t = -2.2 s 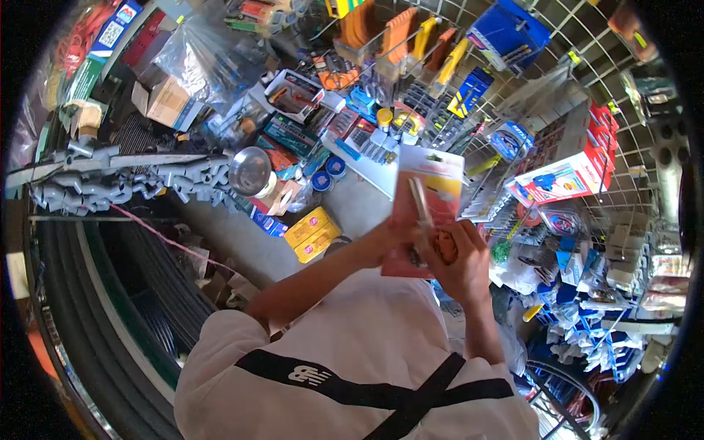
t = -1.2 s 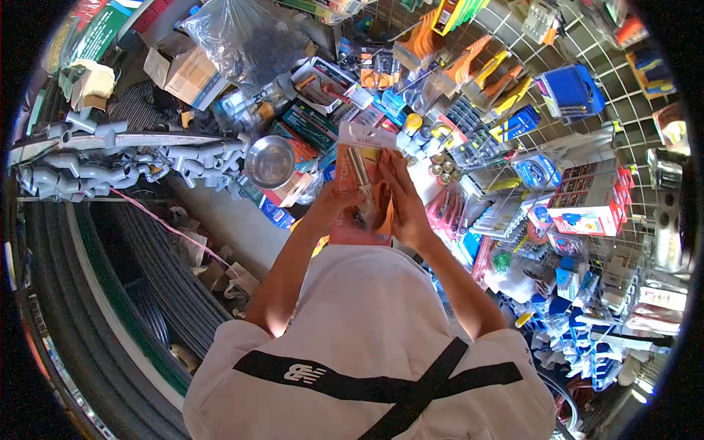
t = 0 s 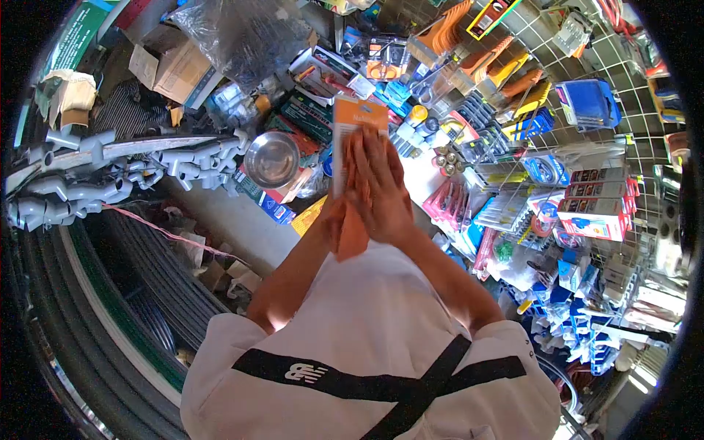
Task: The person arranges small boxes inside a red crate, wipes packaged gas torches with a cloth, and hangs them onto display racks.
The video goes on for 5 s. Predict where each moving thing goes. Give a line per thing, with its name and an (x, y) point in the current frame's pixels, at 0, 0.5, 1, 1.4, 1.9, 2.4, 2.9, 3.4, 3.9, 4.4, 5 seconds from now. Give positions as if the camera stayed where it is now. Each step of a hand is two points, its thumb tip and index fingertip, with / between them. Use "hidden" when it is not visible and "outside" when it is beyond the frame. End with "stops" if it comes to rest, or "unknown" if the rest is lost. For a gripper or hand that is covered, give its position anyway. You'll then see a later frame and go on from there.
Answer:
orange cloth: (359, 200) (353, 201) (355, 206) (343, 208) (385, 222) (395, 194) (397, 194) (425, 216) (405, 233) (404, 225) (378, 233)
packaged gas torch: (356, 167) (354, 175) (347, 171) (327, 167) (363, 186) (390, 189) (373, 206) (386, 223) (363, 220) (385, 183) (323, 186)
left hand: (346, 160)/(370, 154) (340, 165)/(367, 155) (337, 165)/(360, 153) (331, 171)/(355, 160) (357, 179)/(356, 171) (377, 192)/(370, 179) (382, 217)/(364, 192) (397, 237)/(390, 204) (362, 229)/(353, 201) (379, 185)/(364, 175) (318, 175)/(310, 179)
right hand: (350, 191)/(361, 140) (341, 203)/(344, 159) (335, 198)/(334, 158) (333, 218)/(327, 179) (373, 207)/(375, 196) (370, 201)/(372, 178) (407, 170)/(408, 163) (426, 186)/(425, 186) (409, 209)/(409, 209) (412, 195)/(391, 190) (373, 209)/(366, 205)

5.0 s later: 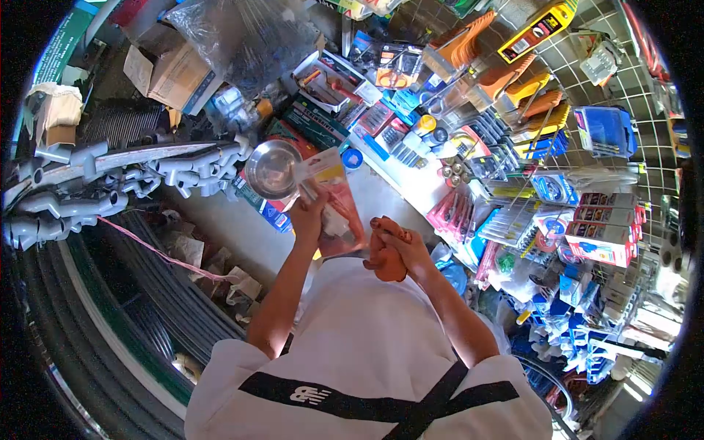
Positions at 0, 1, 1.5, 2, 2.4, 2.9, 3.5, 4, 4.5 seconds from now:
orange cloth: (386, 253) (311, 138) stops
packaged gas torch: (330, 205) (289, 270) (376, 232) (531, 272) (581, 314) (602, 308) (622, 257) (631, 252) (631, 252)
left hand: (325, 194)/(317, 196) (284, 269)/(275, 266) (378, 235)/(359, 228) (524, 279)/(523, 255) (570, 314)/(570, 303) (600, 303)/(598, 297) (618, 263)/(621, 242) (539, 298)/(543, 283) (431, 266)/(426, 257)
right hand: (385, 234)/(377, 228) (326, 151)/(327, 151) (429, 235)/(417, 230) (555, 265)/(548, 256) (603, 314)/(595, 312) (624, 308)/(614, 306) (641, 265)/(633, 263) (628, 272)/(628, 272) (489, 251)/(489, 251)

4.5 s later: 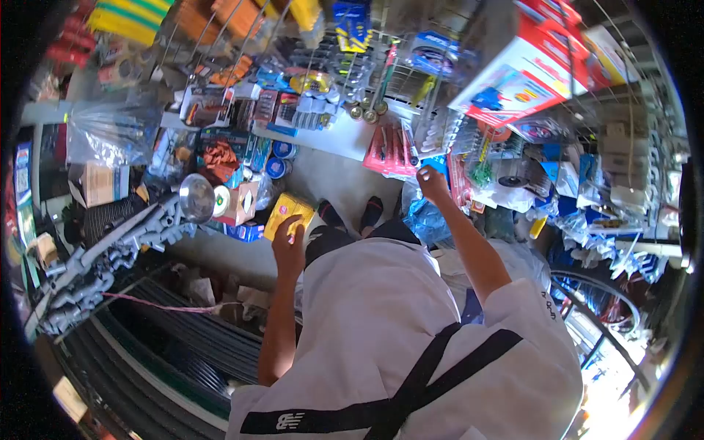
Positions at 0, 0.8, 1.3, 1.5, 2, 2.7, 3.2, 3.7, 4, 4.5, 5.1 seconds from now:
packaged gas torch: hidden (417, 141) (360, 191) (377, 197) (524, 269) (601, 156) (587, 91) (603, 82) stops
packaged gas torch: hidden hidden hidden hidden hidden hidden hidden hidden hidden (417, 143) (386, 180)
left hand: (301, 226)/(298, 218) (309, 259)/(306, 255) (347, 208)/(337, 198) (378, 197)/(368, 183) (528, 259)/(529, 247) (607, 168)/(604, 115) (491, 238)/(492, 196) (325, 215)/(317, 200) (321, 224)/(313, 212) (313, 252)/(308, 244) (350, 215)/(343, 204)
right hand: (419, 174)/(422, 172) (408, 165)/(419, 154) (392, 220)/(386, 195) (409, 238)/(409, 208) (555, 266)/(567, 234) (633, 145)/(617, 155) (630, 90)/(633, 93) (428, 192)/(428, 193) (393, 178)/(409, 163) (398, 166)/(411, 155) (388, 205)/(385, 188)

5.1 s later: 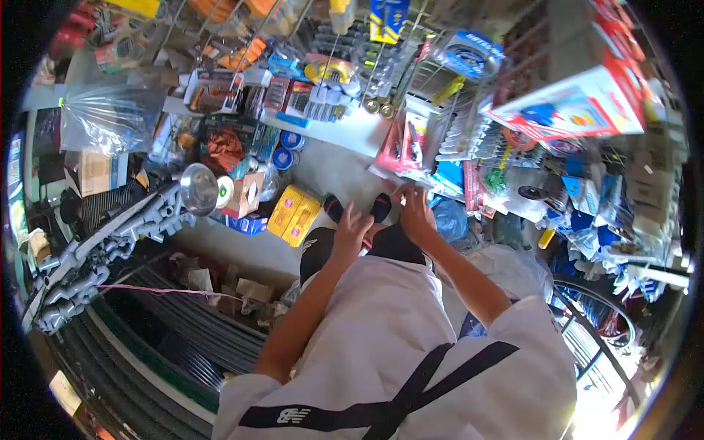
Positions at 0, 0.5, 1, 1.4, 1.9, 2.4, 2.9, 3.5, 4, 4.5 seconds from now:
packaged gas torch: (400, 179) (521, 242) (631, 246) (642, 221) (648, 195) (633, 132) stops
packaged gas torch: hidden hidden hidden hidden hidden hidden hidden (404, 142) (399, 151) (379, 218)
left hand: (368, 219)/(361, 207) (502, 253)/(509, 224) (644, 238)/(638, 220) (652, 227)/(650, 205) (651, 201)/(668, 159) (530, 251)/(547, 216) (404, 188)/(401, 180) (406, 164)/(402, 164) (406, 175)/(405, 172) (357, 260)/(361, 258)
right hand: (406, 209)/(405, 191) (514, 295)/(549, 272) (623, 243)/(617, 243) (632, 207)/(626, 209) (637, 186)/(628, 187) (635, 155)/(638, 157) (478, 265)/(482, 261) (455, 307)/(455, 306) (458, 293)/(457, 292) (428, 225)/(420, 216)

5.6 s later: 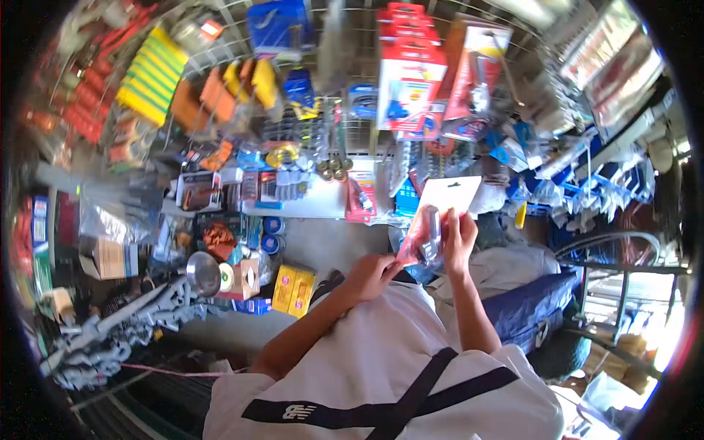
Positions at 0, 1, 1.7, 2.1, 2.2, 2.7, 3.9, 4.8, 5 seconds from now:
packaged gas torch: (437, 222) (496, 133) (497, 124) (481, 91) (476, 88) (473, 97) stops
left hand: (401, 268)/(403, 259) (462, 174)/(445, 130) (475, 183)/(463, 138) (431, 208)/(416, 169) (413, 216)/(398, 182) (366, 247)/(351, 228) (314, 301)/(306, 291) (317, 296)/(311, 293) (318, 299)/(312, 295)
right hand: (455, 208)/(449, 219) (507, 125)/(504, 129) (509, 121)/(504, 125) (496, 84)/(490, 85) (496, 82)/(489, 84) (495, 138)/(510, 132) (367, 222)/(376, 213) (356, 212)/(377, 211) (356, 211)/(373, 210)

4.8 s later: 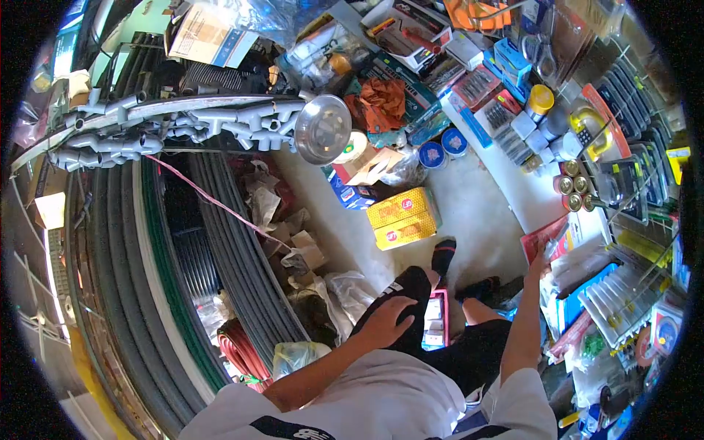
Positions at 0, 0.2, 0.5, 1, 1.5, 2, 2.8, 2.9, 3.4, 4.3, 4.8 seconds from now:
packaged gas torch: (550, 240) (550, 238) (552, 239) (551, 238) (552, 237) (539, 256) (526, 398) (530, 402) outside hidden hidden
left hand: (413, 318)/(414, 301) (412, 318)/(412, 301) (407, 314)/(407, 299) (406, 307)/(406, 291) (400, 310)/(401, 294) (400, 323)/(402, 306) (501, 414)/(515, 353) (508, 413)/(519, 353) outside/(571, 417) unknown
right hand: (537, 243)/(547, 263) (539, 244)/(546, 257) (543, 241)/(547, 258) (541, 237)/(549, 253) (544, 232)/(545, 254) (539, 253)/(536, 258) (487, 417)/(539, 381) (486, 424)/(543, 387) outside/(580, 423) unknown

